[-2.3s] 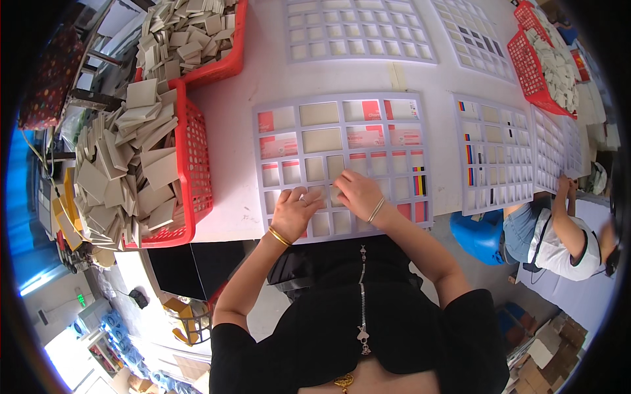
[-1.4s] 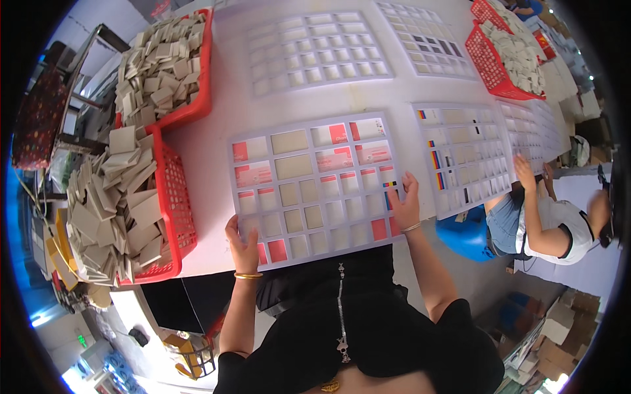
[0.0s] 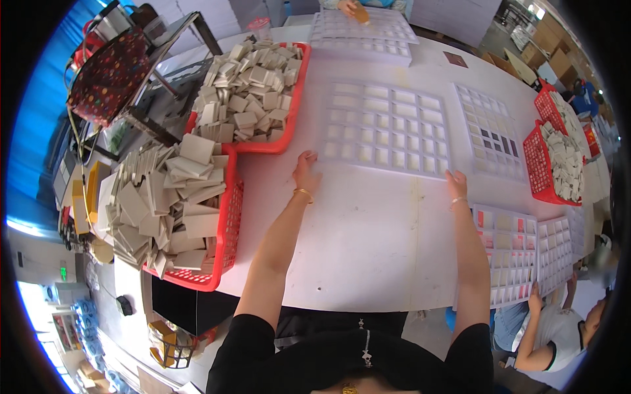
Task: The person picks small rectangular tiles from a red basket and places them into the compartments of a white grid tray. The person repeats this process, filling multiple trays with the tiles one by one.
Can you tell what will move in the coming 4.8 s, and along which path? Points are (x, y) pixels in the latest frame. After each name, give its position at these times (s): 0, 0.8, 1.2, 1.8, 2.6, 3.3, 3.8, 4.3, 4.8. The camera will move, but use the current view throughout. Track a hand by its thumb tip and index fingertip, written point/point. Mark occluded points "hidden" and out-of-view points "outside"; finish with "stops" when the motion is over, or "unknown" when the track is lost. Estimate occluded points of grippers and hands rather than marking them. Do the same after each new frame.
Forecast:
white grid tray: (385, 128) (353, 255) stops
large beige rectangular tile: hidden (203, 224) (207, 217) (314, 282) (344, 233) stops
large beige rectangular tile: hidden hidden hidden (323, 281) (388, 220) (348, 208) (341, 207) (340, 208) hidden
left hand: (316, 174)/(309, 152) (256, 286)/(261, 280) (209, 226)/(211, 207) (317, 288)/(315, 269) (337, 225)/(343, 217) (319, 242)/(330, 238) (319, 243)/(329, 240) (271, 120)/(263, 104) (246, 106)/(247, 91)
right hand: (445, 170)/(456, 171) (447, 283)/(451, 282) (430, 287)/(433, 284) (324, 295)/(324, 269) (404, 223)/(407, 216) (359, 202)/(360, 199) (352, 217)/(349, 211) (346, 225)/(342, 217) (338, 225)/(336, 218)

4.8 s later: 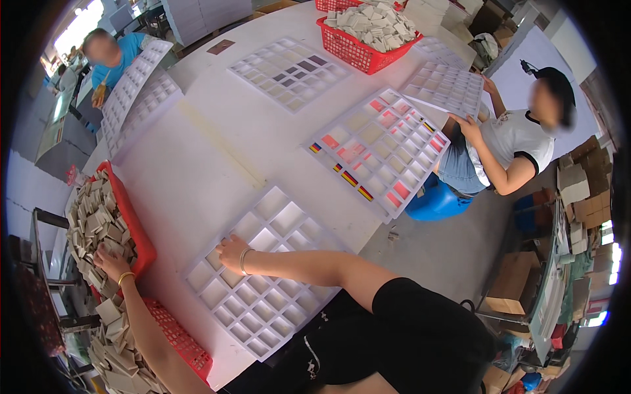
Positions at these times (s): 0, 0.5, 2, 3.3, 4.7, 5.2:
small beige tile: hidden hidden (229, 300) (248, 292) stops
small beige tile: hidden hidden (247, 313) hidden (230, 291) (265, 308)
left hand: (109, 252)/(100, 242) (200, 261)/(197, 254) (235, 297)/(225, 291) (239, 299)/(242, 285) (224, 295)/(220, 289) (256, 312)/(253, 302)
right hand: (235, 264)/(230, 261) (220, 267)/(210, 247) (257, 276)/(253, 274) (279, 291)/(275, 286) (289, 289)/(278, 287) (299, 272)/(292, 269)

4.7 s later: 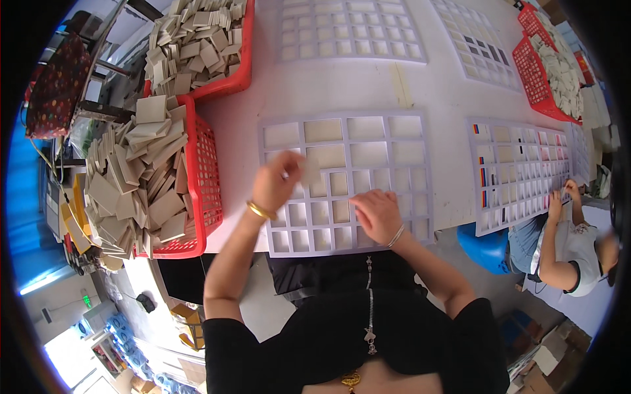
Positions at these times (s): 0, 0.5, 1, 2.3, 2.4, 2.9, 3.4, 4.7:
white grid tray: (346, 181) (346, 181) (347, 181) (525, 172) (518, 173) stops
white grid tray: (350, 30) (350, 30) (350, 30) (350, 30) (350, 30) (350, 30) (354, 43) (356, 173)
small beige tile: (309, 171) (320, 211) (320, 212) hidden hidden hidden hidden hidden
left hand: (298, 171)/(300, 163) (306, 208)/(313, 197) (281, 210)/(280, 189) (359, 130)/(345, 111) (313, 110)/(297, 96) (269, 73)/(249, 71) (278, 80)/(271, 76) (179, 223)/(169, 191)
right hand: (360, 212)/(354, 203) (384, 205)/(381, 197) (424, 195)/(430, 177) (496, 154)/(512, 142) (459, 140)/(472, 125) (426, 77)/(441, 77) (435, 93)/(440, 89) (440, 194)/(444, 191)

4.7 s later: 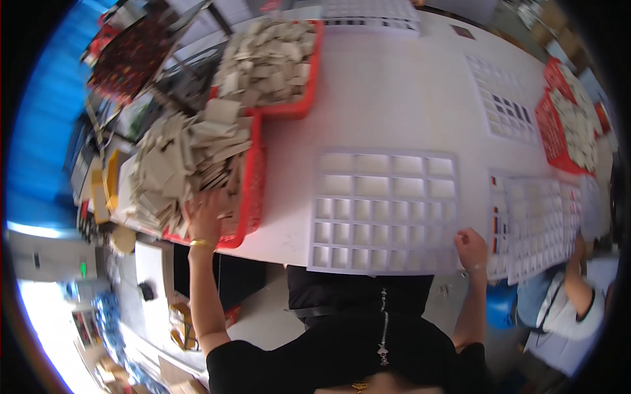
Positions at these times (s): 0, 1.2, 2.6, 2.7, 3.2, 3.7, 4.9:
large beige rectangular tile: hidden hidden (370, 207) (365, 202) (378, 185) (376, 185) (372, 185)
large beige rectangular tile: hidden hidden (373, 219) (376, 216) (424, 189) (387, 165) (367, 170)
left hand: (216, 220)/(216, 189) (190, 198)/(181, 186) (355, 201)/(360, 203) (358, 198)/(362, 199) (375, 186)/(378, 176) (356, 198)/(364, 191) (291, 62)/(279, 41)
right hand: (456, 238)/(461, 235) (410, 237)/(414, 234) (367, 233)/(379, 205) (373, 226)/(383, 202) (438, 182)/(445, 172) (398, 164)/(401, 157) (376, 185)/(375, 175)

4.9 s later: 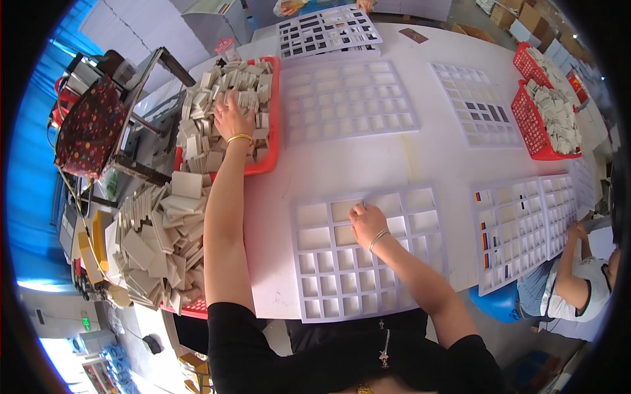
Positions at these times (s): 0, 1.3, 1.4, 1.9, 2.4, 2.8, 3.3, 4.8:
small beige tile: hidden (326, 253) (330, 257) (331, 263) (335, 250) (342, 258) (344, 256) hidden
small beige tile: hidden (341, 251) (342, 257) (350, 262) (363, 249) (367, 251) (365, 254) hidden
left hand: (249, 110)/(233, 90) (316, 243)/(333, 239) (321, 247)/(336, 246) (326, 250)/(328, 248) (325, 252)/(326, 245) (342, 252)/(342, 249) (330, 267)/(327, 262) (344, 266)/(345, 261)
right hand: (356, 226)/(354, 215) (337, 262)/(340, 239) (341, 267)/(343, 244) (353, 268)/(347, 252) (367, 249)/(371, 235) (371, 246)/(371, 239) (368, 246)/(363, 243) (360, 279)/(352, 264)

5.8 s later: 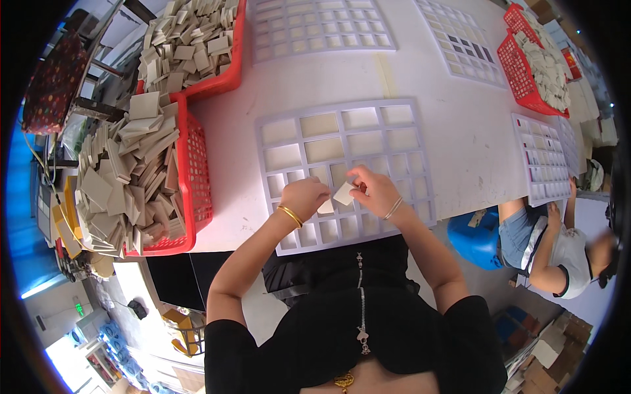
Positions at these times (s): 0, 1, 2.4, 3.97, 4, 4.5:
white grid tray: (346, 173) (347, 172) (487, 136) stops
white grid tray: (320, 25) (320, 25) (330, 26) (337, 162) (336, 164) (327, 183)
white grid tray with black print: hidden hidden (326, 11) (335, 136) (333, 139) (324, 157)
left hand: (325, 197)/(324, 194) (278, 201)/(271, 182) (268, 79)/(246, 67) (264, 228)/(250, 207) (264, 231)/(251, 210) (180, 219)/(173, 227)
right hand: (353, 191)/(352, 181) (369, 190)/(368, 170) (397, 70)/(408, 56) (432, 197)/(434, 185) (435, 198)/(437, 186) (378, 145)/(375, 130)

